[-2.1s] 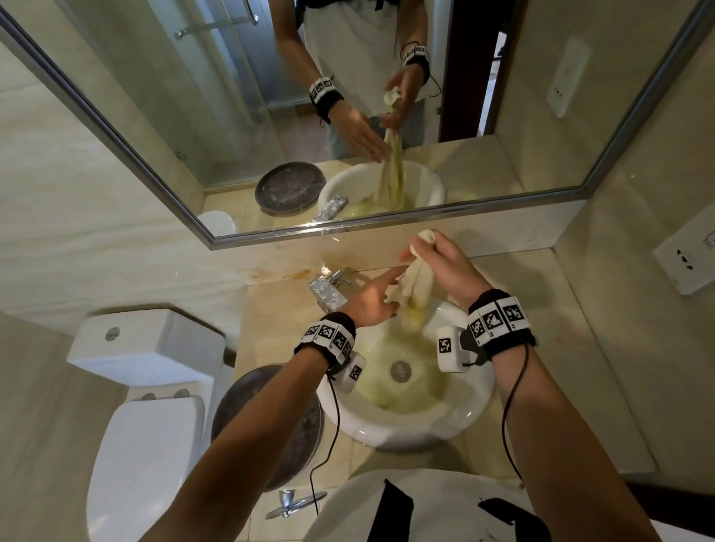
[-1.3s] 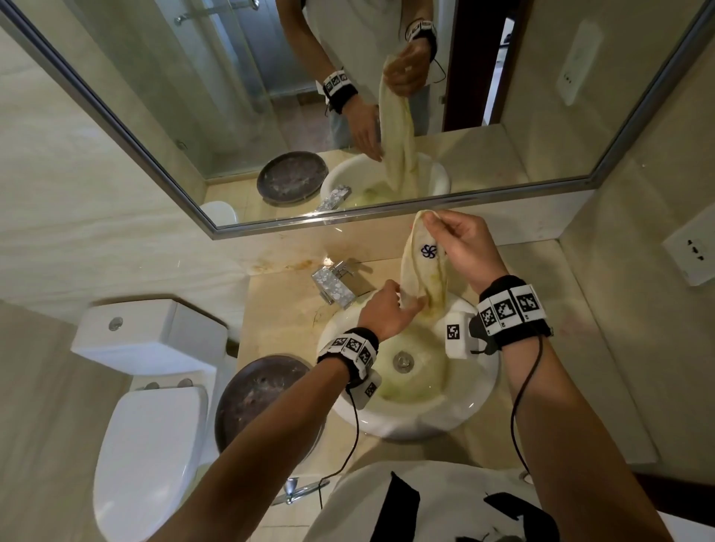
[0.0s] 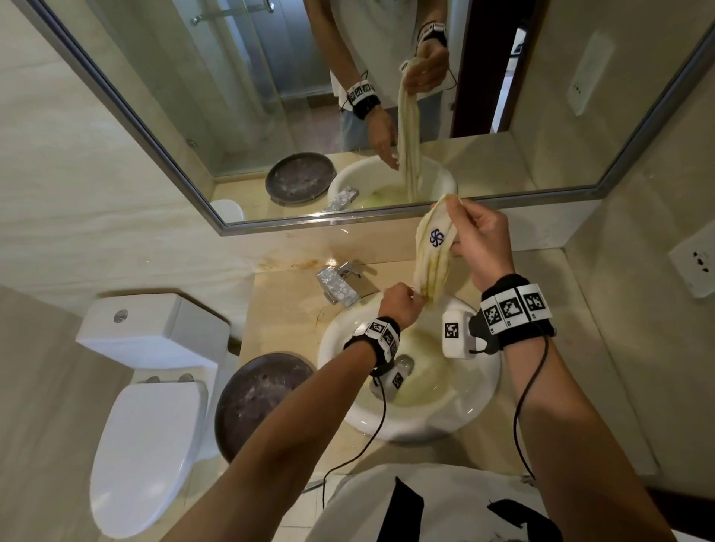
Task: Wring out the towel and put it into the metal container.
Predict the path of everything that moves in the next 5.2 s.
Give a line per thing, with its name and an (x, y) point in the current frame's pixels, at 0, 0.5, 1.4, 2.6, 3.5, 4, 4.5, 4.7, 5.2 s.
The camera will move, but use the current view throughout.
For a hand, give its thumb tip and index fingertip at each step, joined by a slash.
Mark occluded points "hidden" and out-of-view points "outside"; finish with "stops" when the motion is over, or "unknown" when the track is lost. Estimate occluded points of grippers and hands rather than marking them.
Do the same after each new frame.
stained white towel: (433, 255) (449, 288) (457, 291) (399, 281) (419, 273) (392, 295) (401, 287) (399, 278) (412, 301)
left hand: (423, 298)/(413, 308) (397, 300)/(396, 305) (422, 325)/(412, 326) (375, 237)/(387, 242) (397, 273)/(386, 286) (405, 246)/(403, 244) (408, 317)/(399, 272) (416, 314)/(416, 298) (386, 339)/(386, 329)
right hand: (451, 199)/(437, 204) (471, 215)/(470, 244) (479, 213)/(473, 238) (395, 252)/(392, 234) (448, 211)/(448, 237) (413, 226)/(406, 236) (393, 244)/(401, 252) (397, 225)/(397, 233) (428, 251)/(447, 246)

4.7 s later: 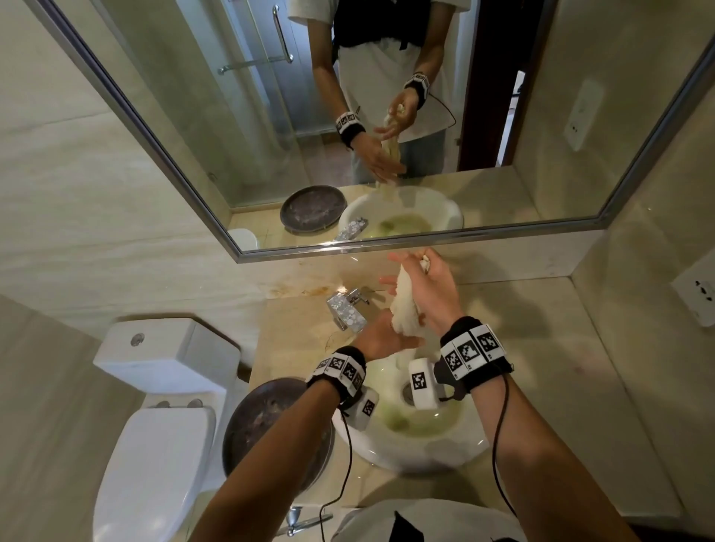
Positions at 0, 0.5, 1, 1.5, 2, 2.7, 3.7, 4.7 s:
stained white towel: (406, 304) (419, 327) (414, 326) (403, 317) (412, 325) (410, 338) (401, 333) (413, 347)
left hand: (423, 340)/(423, 324) (394, 364)/(393, 354) (383, 359)/(377, 355) (407, 323)/(399, 309) (401, 325)/(394, 295) (418, 364)/(405, 343) (403, 358)/(396, 346) (406, 369)/(403, 343)
right hand: (402, 254)/(403, 261) (433, 278)/(451, 274) (447, 272)/(444, 270) (403, 283)/(397, 272) (403, 291)/(422, 299) (415, 291)/(418, 311) (396, 307)/(397, 304) (420, 290)/(432, 321)

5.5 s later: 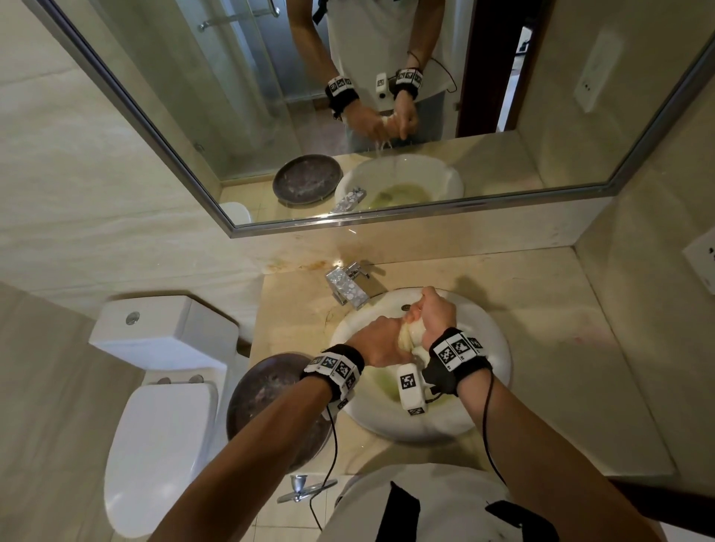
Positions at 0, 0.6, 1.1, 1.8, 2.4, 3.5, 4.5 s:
stained white towel: (411, 333) (415, 336) (397, 324) (419, 346) (427, 355) (373, 314) (272, 395)
left hand: (416, 360)/(407, 341) (417, 357)/(400, 335) (401, 347)/(411, 325) (424, 365)/(418, 341) (419, 376)/(416, 353) (368, 332)/(362, 305) (274, 399)/(276, 406)
right hand: (422, 298)/(421, 305) (433, 308)/(426, 315) (391, 264)/(414, 294) (442, 315)/(435, 322) (427, 354)/(432, 369) (376, 303)/(378, 299) (319, 355)/(316, 354)

